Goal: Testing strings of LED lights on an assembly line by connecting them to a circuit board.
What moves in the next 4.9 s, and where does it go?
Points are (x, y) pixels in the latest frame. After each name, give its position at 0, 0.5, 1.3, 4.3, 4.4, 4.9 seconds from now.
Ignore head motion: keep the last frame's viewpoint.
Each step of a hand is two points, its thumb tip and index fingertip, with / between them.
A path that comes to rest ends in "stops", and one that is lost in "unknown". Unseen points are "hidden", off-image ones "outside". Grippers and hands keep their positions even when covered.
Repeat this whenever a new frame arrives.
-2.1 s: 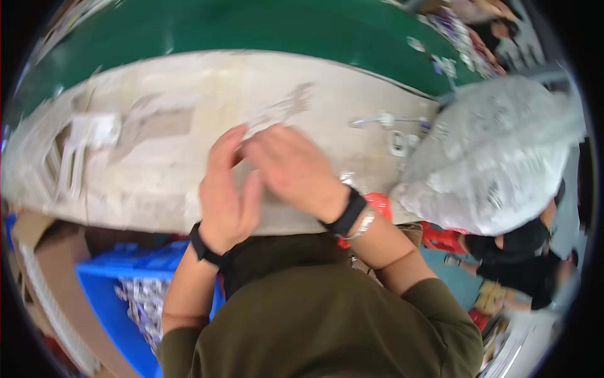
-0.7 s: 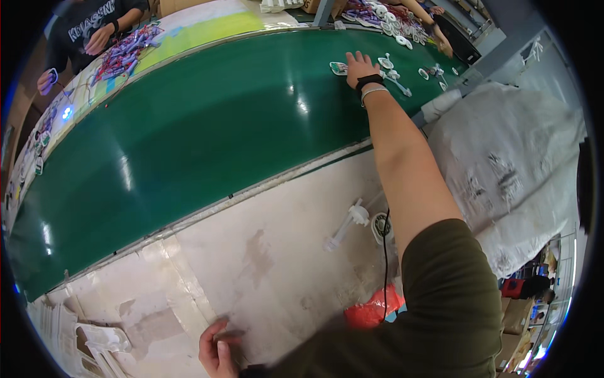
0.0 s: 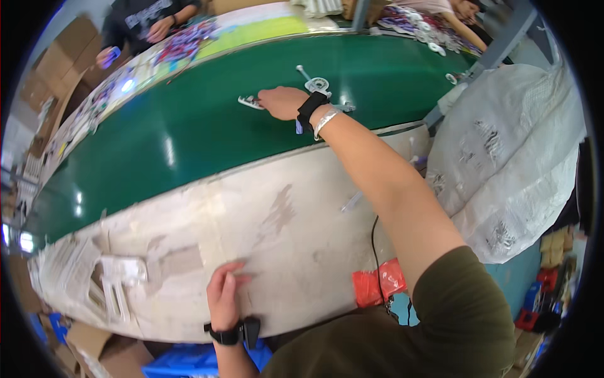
LED, motor and circuit board assembly: (316, 97) (263, 284) (275, 300) (265, 309) (263, 310) outside
left hand: (230, 274)/(236, 264) (219, 287)/(230, 281) (240, 311)/(242, 302) (233, 319)/(234, 311) (225, 323)/(226, 313) unknown
right hand: (265, 102)/(267, 101) (255, 279)/(255, 274) (304, 272)/(297, 263) (301, 286)/(286, 276) (304, 288)/(289, 279) (304, 276)/(293, 268)

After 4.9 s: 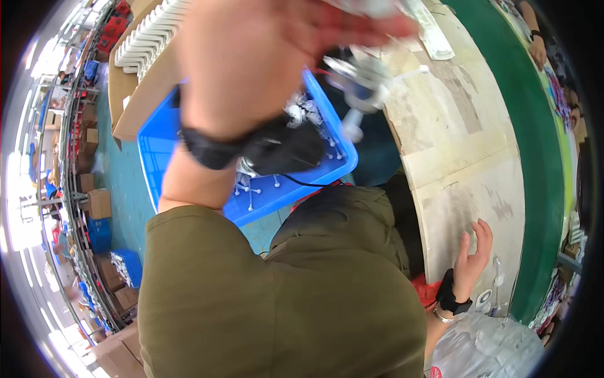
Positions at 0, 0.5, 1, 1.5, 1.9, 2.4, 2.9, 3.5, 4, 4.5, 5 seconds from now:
LED, motor and circuit board assembly: (363, 83) (211, 120) hidden hidden hidden hidden hidden hidden hidden hidden hidden
white plastic toy gun shell: (427, 26) (427, 26) (427, 26) (427, 26) (427, 26) (427, 26) (402, 21) (402, 25) outside outside outside
left hand: outside (165, 57)/(187, 55) (213, 65)/(212, 70) (412, 69)/(415, 56) (430, 87)/(434, 77) (429, 87)/(433, 77) (382, 10)/outside (380, 29)/(372, 17) outside outside outside
right hand: (468, 235)/(475, 225) (462, 231)/(469, 220) (463, 248)/(471, 237) (452, 251)/(467, 238) (449, 257)/(468, 247) (447, 252)/(467, 243) stops

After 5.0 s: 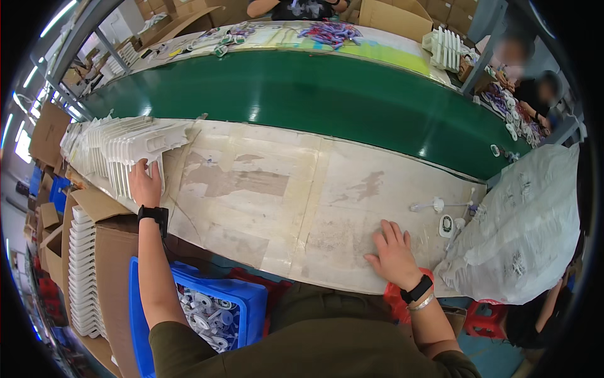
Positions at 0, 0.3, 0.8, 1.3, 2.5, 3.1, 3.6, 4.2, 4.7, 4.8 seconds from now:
LED, motor and circuit board assembly: (509, 155) (509, 155) (509, 155) (509, 155) (509, 155) (509, 155) (509, 155) (498, 143) (482, 137) (463, 124)
left hand: (153, 163)/(144, 159) (201, 172)/(191, 160) (220, 184)/(210, 162) unknown
right hand: (370, 258)/(378, 238) (370, 258)/(377, 237) (364, 258)/(373, 237) (362, 258)/(371, 238) (368, 258)/(376, 239) (375, 178)/(379, 160) (399, 116)/(404, 114) (467, 138)/(478, 137) (451, 126)/(458, 128) (423, 117)/(431, 119)

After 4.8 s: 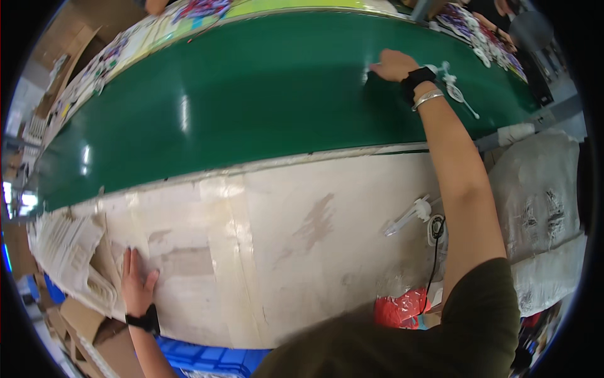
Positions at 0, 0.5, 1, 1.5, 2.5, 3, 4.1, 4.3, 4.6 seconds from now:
LED, motor and circuit board assembly: (434, 72) (211, 120) (211, 120) (227, 88) (270, 173) (274, 303) (277, 279) (276, 282) (277, 276)
left hand: (152, 274)/(132, 251) (157, 271)/(134, 250) (174, 218)/(160, 196) (236, 137)/(212, 135) (196, 205)/(185, 178) (223, 295)/(214, 277) stops
right hand: (370, 68)/(381, 67) (234, 299)/(205, 275) outside (268, 80)/(248, 72) (289, 162)/(279, 153) (306, 291)/(293, 283) (292, 167)/(269, 157) (286, 194)/(260, 179) (283, 191)/(262, 174)

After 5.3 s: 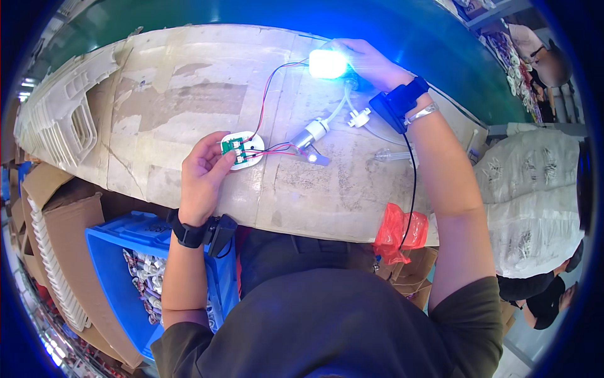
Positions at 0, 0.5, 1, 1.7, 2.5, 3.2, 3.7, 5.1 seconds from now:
LED, motor and circuit board assembly: (310, 135) (310, 136) (310, 135) (314, 134) (222, 226) (139, 366) hidden hidden
left hand: (232, 154)/(230, 132) (235, 154)/(232, 133) (237, 155)/(233, 134) (236, 151)/(233, 132) (158, 184)/(151, 158) outside/(86, 372) (115, 274)/(117, 271) (174, 172)/(168, 148)
right hand: (333, 52)/(324, 53) (338, 53)/(335, 49) (347, 56)/(339, 61) (339, 53)/(332, 55) (325, 97)/(313, 94) (320, 106)/(315, 104) (343, 144)/(338, 131) (323, 226)/(320, 201)

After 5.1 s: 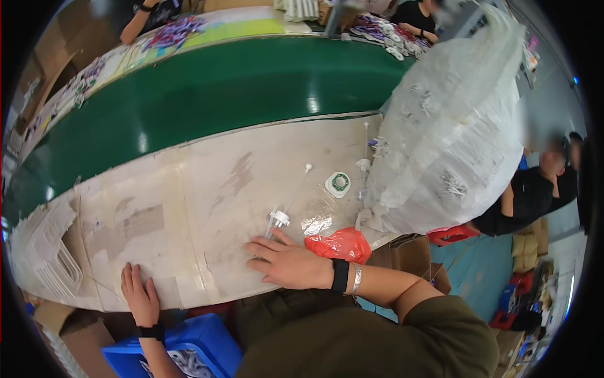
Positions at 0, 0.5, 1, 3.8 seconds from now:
left hand: (146, 284)/(134, 267) (147, 279)/(136, 259) (148, 279)/(136, 259) (237, 272)/(233, 256)
right hand: (267, 281)/(251, 263) (300, 282)/(284, 268) (301, 268)/(293, 252) (300, 267)/(292, 251)

